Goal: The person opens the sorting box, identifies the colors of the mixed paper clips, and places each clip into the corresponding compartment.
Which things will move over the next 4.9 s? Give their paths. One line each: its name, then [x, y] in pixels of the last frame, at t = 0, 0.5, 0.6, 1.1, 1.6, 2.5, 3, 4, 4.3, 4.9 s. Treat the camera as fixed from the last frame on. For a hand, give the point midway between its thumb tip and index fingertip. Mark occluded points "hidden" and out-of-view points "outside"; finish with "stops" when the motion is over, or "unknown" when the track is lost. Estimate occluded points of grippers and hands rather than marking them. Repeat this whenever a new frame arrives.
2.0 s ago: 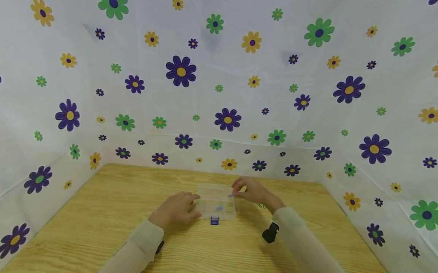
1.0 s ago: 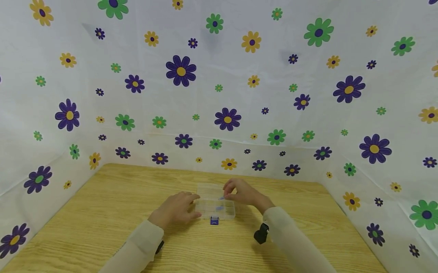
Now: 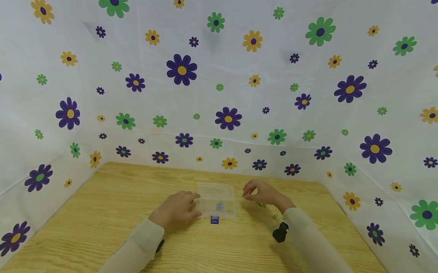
green paper clip: [260, 205] [260, 205] [259, 204] [258, 203] [256, 205] [248, 202] [237, 201] [229, 208] [230, 213] [230, 213]
right hand: [245, 195] [259, 201] [260, 202] [261, 204] [259, 204] [253, 199] [242, 199] [235, 206] [241, 202] [262, 202]

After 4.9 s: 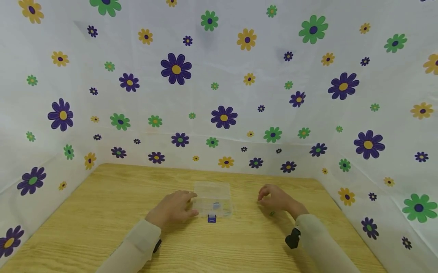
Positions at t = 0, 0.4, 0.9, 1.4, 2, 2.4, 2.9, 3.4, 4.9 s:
green paper clip: hidden [262, 204] [258, 202] [258, 203] [243, 202] [234, 204] [227, 207] stops
right hand: [259, 200] [261, 201] [261, 201] [261, 202] [248, 200] [238, 202] [232, 206] [237, 202] [271, 212]

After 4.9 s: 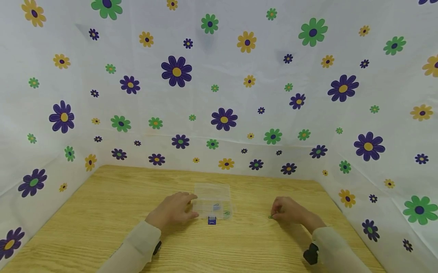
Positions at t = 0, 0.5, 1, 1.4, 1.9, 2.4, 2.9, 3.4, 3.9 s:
green paper clip: [271, 217] [263, 214] [250, 208] [241, 207] [232, 207] [228, 210] stops
right hand: [272, 214] [264, 209] [252, 205] [243, 204] [237, 205] [231, 207] [230, 208] [230, 208] [232, 204]

